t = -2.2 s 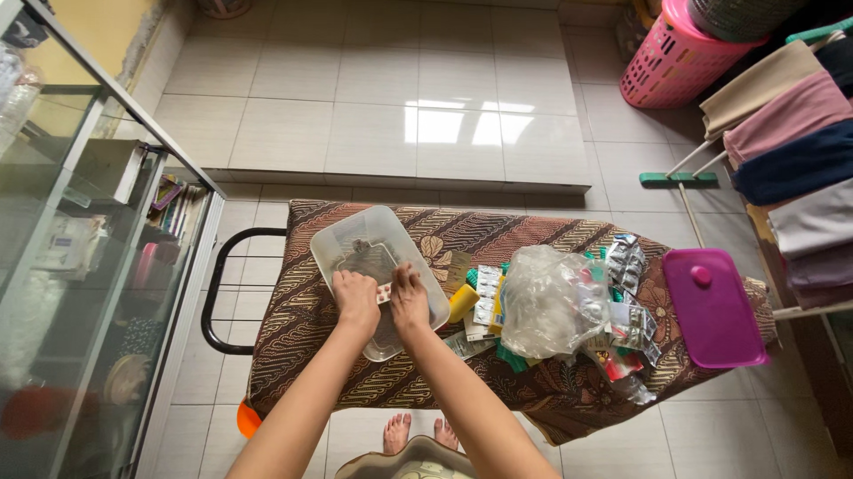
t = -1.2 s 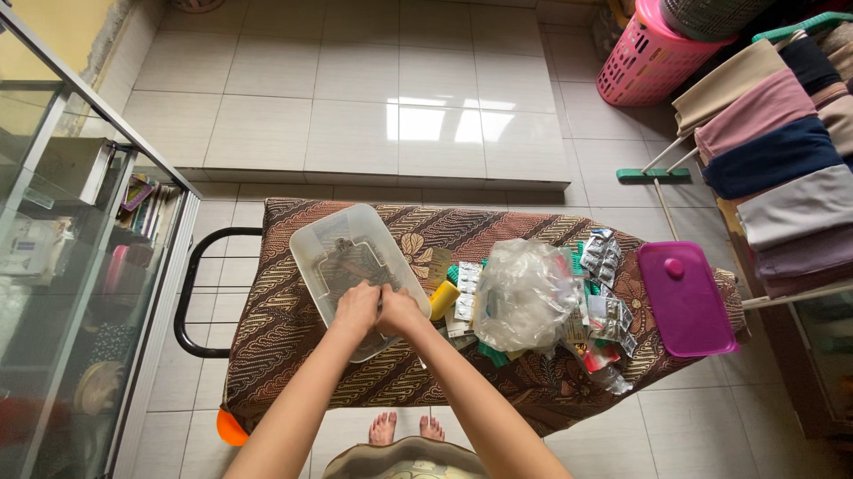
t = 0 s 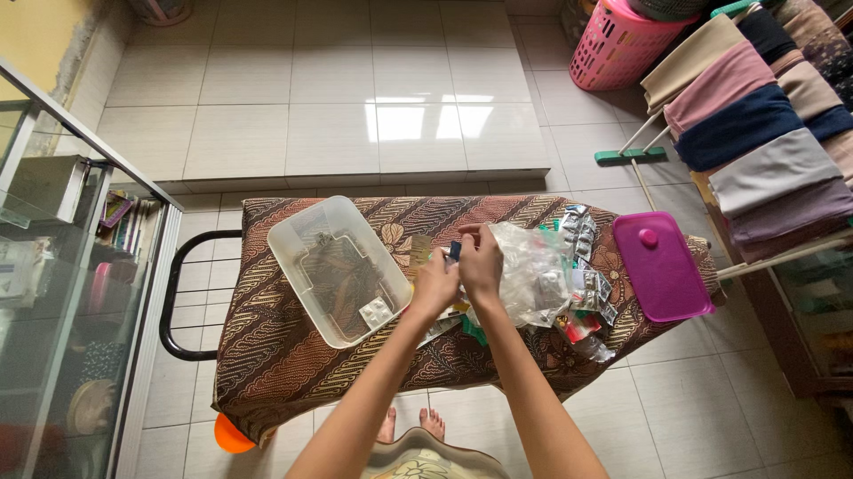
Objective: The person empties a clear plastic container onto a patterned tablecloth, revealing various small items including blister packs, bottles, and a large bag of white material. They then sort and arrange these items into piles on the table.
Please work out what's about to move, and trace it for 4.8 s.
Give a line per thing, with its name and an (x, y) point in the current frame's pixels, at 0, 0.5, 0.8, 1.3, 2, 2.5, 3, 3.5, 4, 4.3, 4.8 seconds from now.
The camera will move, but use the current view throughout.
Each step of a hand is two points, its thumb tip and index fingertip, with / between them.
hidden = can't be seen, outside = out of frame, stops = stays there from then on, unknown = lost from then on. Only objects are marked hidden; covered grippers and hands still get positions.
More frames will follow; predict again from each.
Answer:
clear bag of white cotton with blue label: (525, 274) (523, 280) (519, 281) (504, 276) stops
bunch of pill blister packs: (452, 257) (449, 262) (446, 264) (437, 274) stops
small white blister pack: (376, 313) (376, 313) (376, 313) (376, 313) hidden hidden hidden hidden (373, 266) (422, 243) (437, 261)
left hand: (454, 266)/(448, 265) (449, 275)/(430, 271) (459, 282)/(433, 270) (397, 251)/(409, 245) (340, 259)/(318, 247) (352, 259)/(331, 235) (350, 268)/(328, 243) (352, 257)/(337, 235) (347, 254)/(344, 254) (391, 249)/(387, 247) (424, 290)/(423, 289)
right hand: (468, 236)/(461, 232) (497, 258)/(486, 258) (490, 259)/(483, 258) (458, 245)/(452, 233) (368, 330)/(365, 305) (367, 330)/(366, 315) (366, 323)/(375, 314) (352, 299)/(368, 305) (368, 275)/(366, 262) (422, 243)/(422, 231) (447, 269)/(448, 264)

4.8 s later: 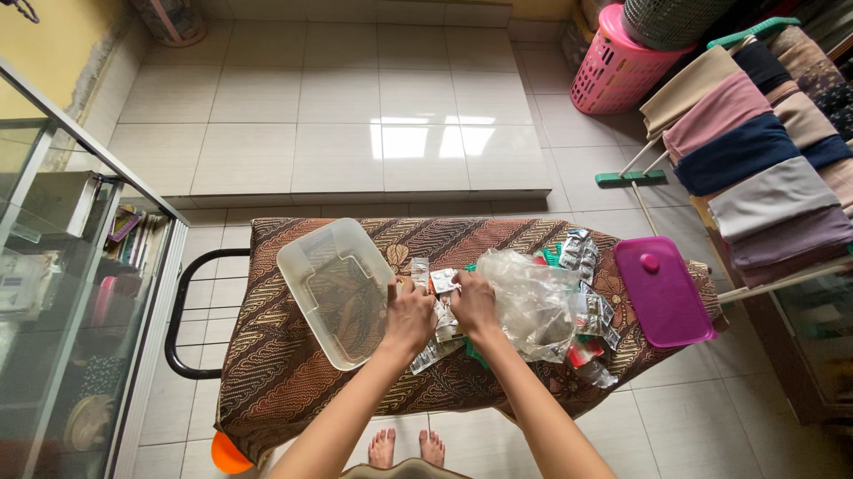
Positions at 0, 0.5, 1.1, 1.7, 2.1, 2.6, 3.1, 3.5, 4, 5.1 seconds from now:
clear plastic container: (341, 291) (341, 291) (341, 291) (341, 291) (341, 291) (329, 286) (298, 289) (287, 294) (275, 298) (277, 300)
purple plastic lid: (664, 293) (664, 293) (664, 293) (664, 293) (664, 293) (664, 293) (664, 293) (664, 293) (662, 284) (484, 230)
clear bag of white cotton with blue label: (528, 303) (528, 303) (528, 303) (528, 303) (522, 295) (512, 295) (511, 296) (520, 302) stops
left hand: (431, 308)/(430, 308) (428, 312)/(429, 300) (402, 313)/(390, 284) (493, 331)/(490, 291) (508, 340)/(498, 305) (372, 330)/(388, 274) (317, 358)/(344, 299) (321, 354)/(323, 304) (317, 359)/(308, 311) (403, 294)/(393, 273)
right hand: (453, 287)/(455, 283) (442, 285)/(441, 276) (402, 285)/(404, 280) (528, 212)/(519, 208) (494, 299)/(507, 270) (486, 306)/(506, 273) (485, 306)/(516, 272) (514, 284)/(522, 275) (622, 316)/(662, 301) (468, 268)/(463, 265)

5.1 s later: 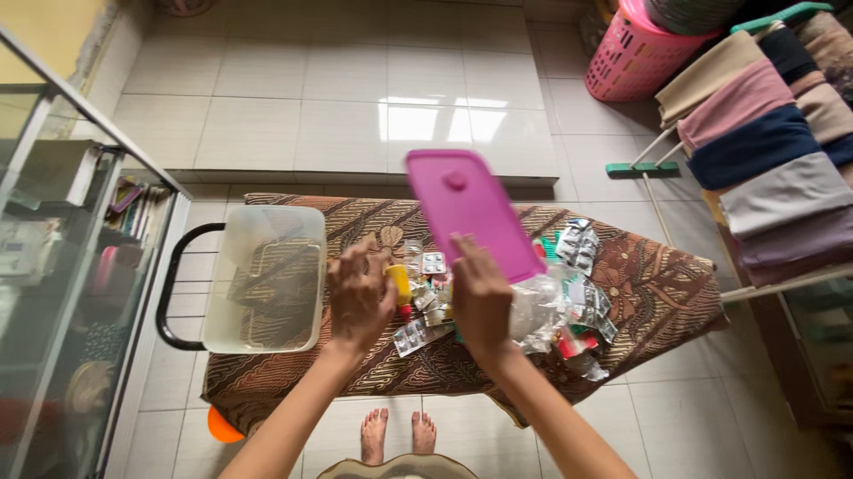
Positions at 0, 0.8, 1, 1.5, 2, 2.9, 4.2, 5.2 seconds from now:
clear plastic container: (267, 278) (182, 287) (199, 276) (227, 268) (253, 275) stops
purple plastic lid: (473, 217) (313, 274) (303, 278) (284, 283) (274, 284) stops
clear bag of white cotton with blue label: (530, 306) (530, 306) (530, 306) (530, 306) (530, 306) (525, 284) (417, 297) (472, 272)
left hand: (394, 279)/(385, 258) (253, 307)/(253, 316) (265, 301)/(266, 308) (287, 296)/(289, 304) (313, 312)/(293, 280) (421, 320)/(422, 309) (402, 289)/(414, 273) (352, 227)/(324, 219)
right hand: (459, 256)/(454, 253) (299, 328)/(291, 306) (284, 332)/(285, 299) (330, 320)/(336, 293) (378, 298)/(374, 281) (538, 300)/(546, 271) (433, 278)/(448, 257) (494, 291)/(500, 278)

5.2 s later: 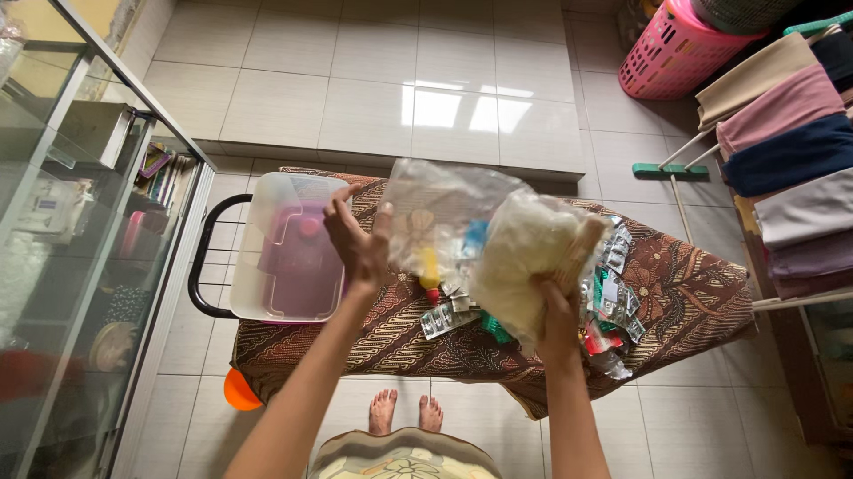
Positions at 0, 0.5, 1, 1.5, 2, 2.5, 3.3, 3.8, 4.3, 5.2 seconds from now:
clear bag of white cotton with blue label: (520, 259) (454, 251) (450, 250) (475, 242) (472, 260) (468, 265) (459, 277) (461, 288) (466, 289) (477, 236)
left hand: (395, 204)/(365, 194) (426, 251)/(436, 232) (420, 264)/(430, 236) (439, 221)/(444, 237) (427, 251)/(432, 263) (423, 255)/(411, 250) (420, 258)/(401, 248) (429, 262)/(426, 258) (404, 284)/(428, 251) (431, 257)/(444, 260)
right hand: (533, 280)/(539, 267) (503, 275)/(546, 252) (542, 273)/(511, 258) (523, 237)/(512, 239) (519, 270)/(510, 278) (512, 257)/(513, 267) (502, 261)/(511, 255) (502, 263)/(495, 260) (515, 276)/(510, 257) (555, 226)/(528, 217)

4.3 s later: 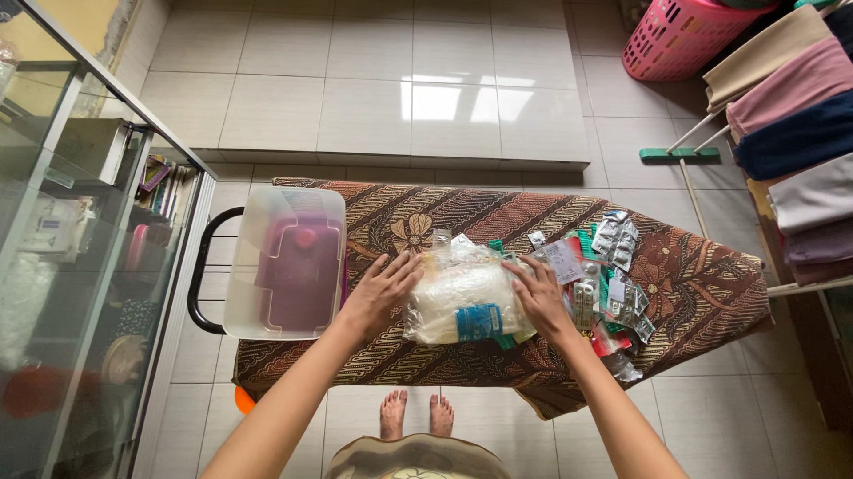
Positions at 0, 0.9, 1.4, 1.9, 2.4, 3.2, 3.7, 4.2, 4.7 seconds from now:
clear bag of white cotton with blue label: (462, 299) (471, 245) (400, 247) (374, 258) (382, 256) stops
yellow bottle with red cap: hidden hidden hidden hidden (426, 275) (483, 275) (482, 260) (482, 264) (462, 245)
left hand: (398, 297)/(421, 262) (424, 270)/(438, 271) (393, 288)/(415, 300) (409, 279)/(399, 246) (405, 291)/(415, 261) (475, 272)/(476, 250) (493, 286)/(468, 256) (473, 281)/(470, 260) (414, 292)/(408, 267)
right hand: (513, 282)/(507, 262) (550, 233)/(523, 222) (414, 255)/(445, 240) (397, 256)/(399, 242) (425, 298)/(433, 275) (498, 268)/(498, 252) (492, 261)/(485, 247) (488, 264)/(481, 254) (463, 245)/(467, 231)

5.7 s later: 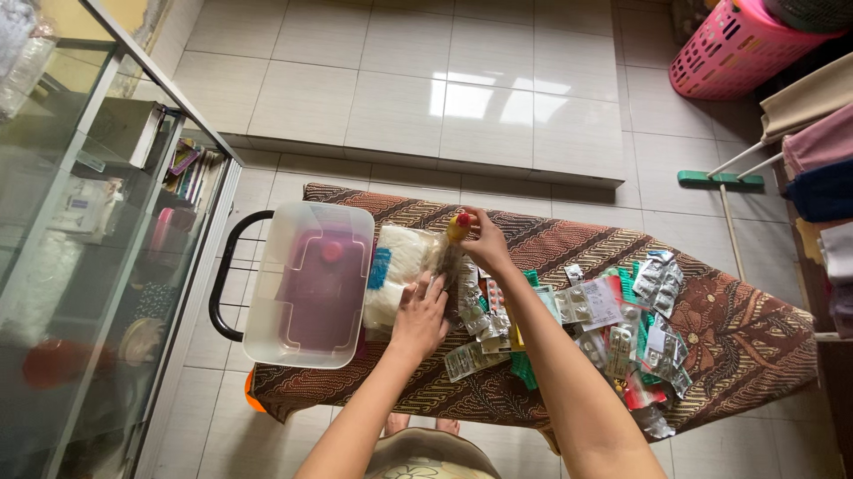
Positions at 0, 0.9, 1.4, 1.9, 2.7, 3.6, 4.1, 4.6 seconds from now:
small yellow medicine box: hidden (517, 298) (495, 313) (491, 329) (485, 332) (487, 344) stops
left hand: (444, 323)/(441, 291) (511, 330)/(488, 291) (506, 337)/(497, 300) (493, 362)/(491, 325) (499, 355)/(488, 322) (500, 376)/(481, 350) (496, 375)/(478, 349) (500, 374)/(485, 345)
right hand: (460, 245)/(463, 209) (514, 324)/(526, 303) (509, 329)/(508, 307) (504, 341)/(503, 330) (513, 344)/(509, 339) (545, 329)/(535, 319) (571, 325)/(559, 313) (560, 324)/(555, 318)

